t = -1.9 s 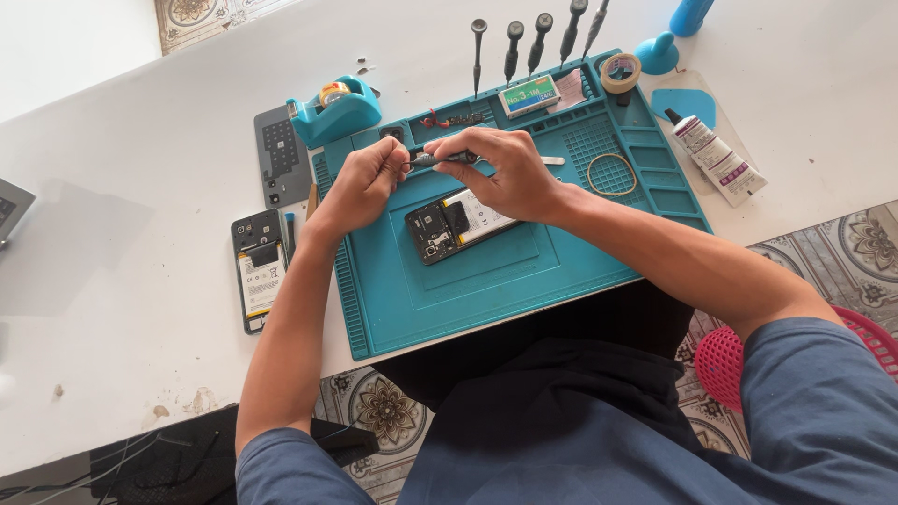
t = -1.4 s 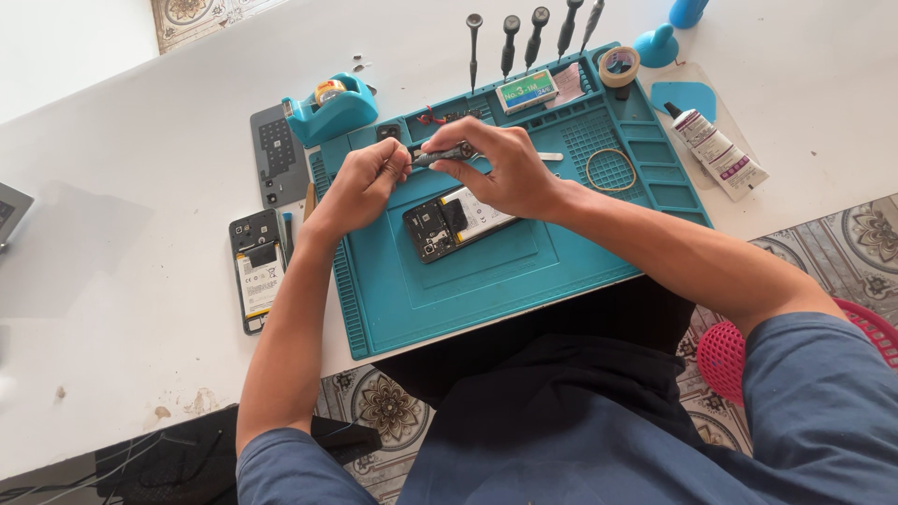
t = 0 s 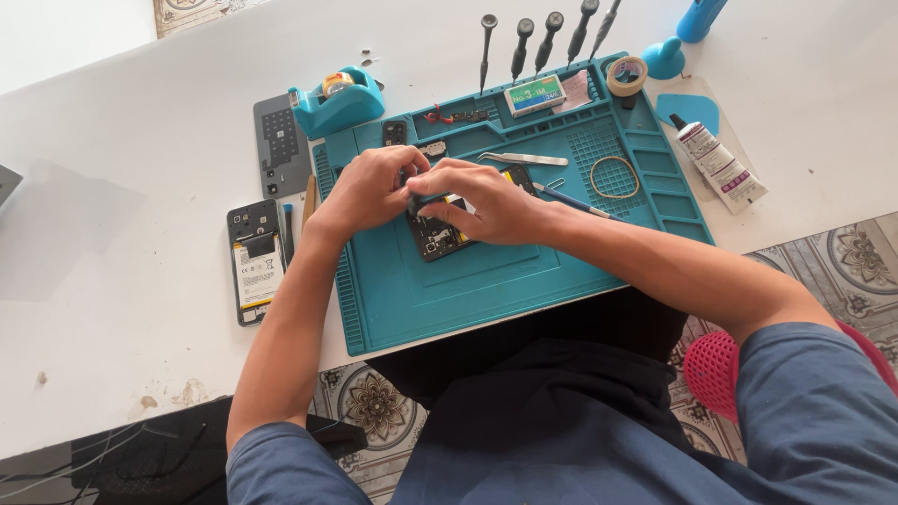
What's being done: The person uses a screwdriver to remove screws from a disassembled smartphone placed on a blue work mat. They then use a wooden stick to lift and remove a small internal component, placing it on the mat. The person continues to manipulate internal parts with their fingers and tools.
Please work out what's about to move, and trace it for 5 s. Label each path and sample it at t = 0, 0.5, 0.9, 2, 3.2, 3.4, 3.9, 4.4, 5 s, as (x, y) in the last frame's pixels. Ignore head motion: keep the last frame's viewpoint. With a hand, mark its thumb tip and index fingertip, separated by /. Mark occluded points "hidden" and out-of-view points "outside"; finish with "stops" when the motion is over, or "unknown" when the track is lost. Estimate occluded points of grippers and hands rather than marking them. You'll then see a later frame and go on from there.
dark precision screwdriver with silver cap: (418, 198) (409, 201) (409, 204) (415, 205) (411, 204) (418, 190) (434, 116) (147, 115) (221, 99)
wooden-handled brush: (307, 205) (307, 205) (307, 205) (307, 205) (307, 205) (307, 205) (307, 205) (293, 232) (355, 190)
left hand: (421, 185)/(424, 170) (417, 190)/(424, 173) (416, 190)/(422, 175) (423, 186)/(419, 178) (431, 187)/(421, 175) (423, 176)/(428, 164) (437, 108)/(447, 120) (100, 55)/(160, 111) (216, 65)/(244, 112)
right hand: (426, 217)/(411, 188) (424, 231)/(399, 195) (427, 233)/(400, 199) (430, 222)/(412, 199) (417, 226)/(418, 203) (419, 216)/(415, 183) (452, 147)/(450, 94) (324, 191)/(295, 186) (382, 173)/(368, 164)

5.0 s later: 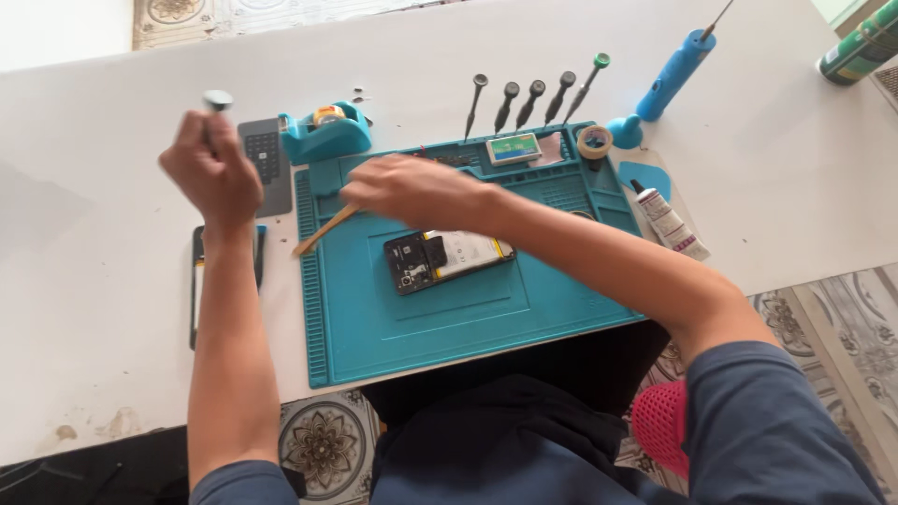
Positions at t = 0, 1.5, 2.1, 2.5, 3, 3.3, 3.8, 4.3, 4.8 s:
dark precision screwdriver with silver cap: (215, 118) (401, 190) stops
wooden-handled brush: (337, 220) (461, 208) (443, 219) (454, 213) (469, 205) (466, 208) (484, 197) (520, 201) (517, 205)
left hand: (216, 86)/(235, 133) (416, 189)/(391, 189) stops
right hand: (365, 206)/(352, 197) (468, 201)/(502, 194) (453, 214)/(488, 207) (459, 209)/(494, 202) (471, 203)/(510, 185) (474, 205)/(508, 189) (495, 175)/(507, 171) (523, 170)/(541, 170) (498, 173)/(524, 170)

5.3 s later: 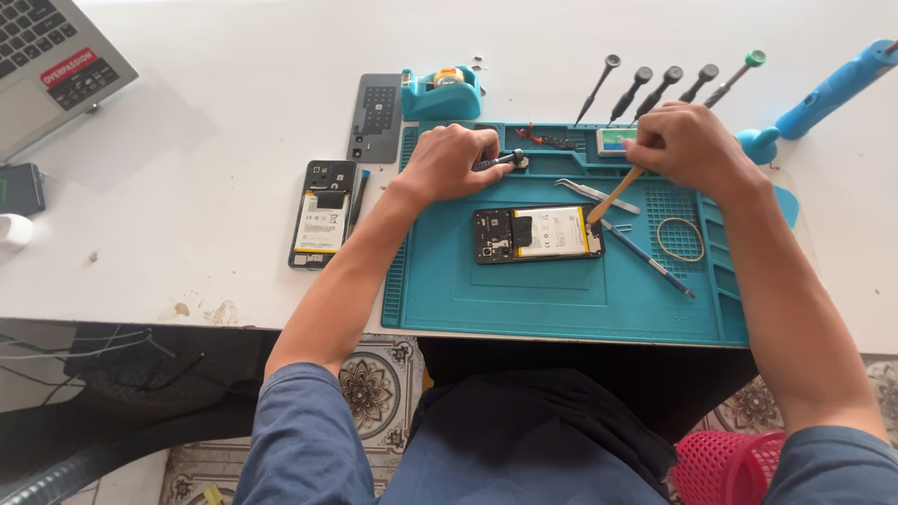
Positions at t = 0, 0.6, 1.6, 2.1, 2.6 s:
wooden-handled brush: (622, 187) (607, 209) (584, 201) (580, 133) (588, 132)
opened black smartphone with exposed battery: (537, 233) (537, 233) (552, 240) (534, 150) (525, 195)
left hand: (519, 167)/(493, 157) (527, 201)/(505, 167) (559, 242)/(555, 213) (535, 130)/(569, 114) (538, 138)/(574, 138)
right hand: (616, 150)/(639, 156) (608, 162)/(631, 168) (571, 224)/(593, 216) (550, 153)/(547, 187) (595, 120)/(611, 146)

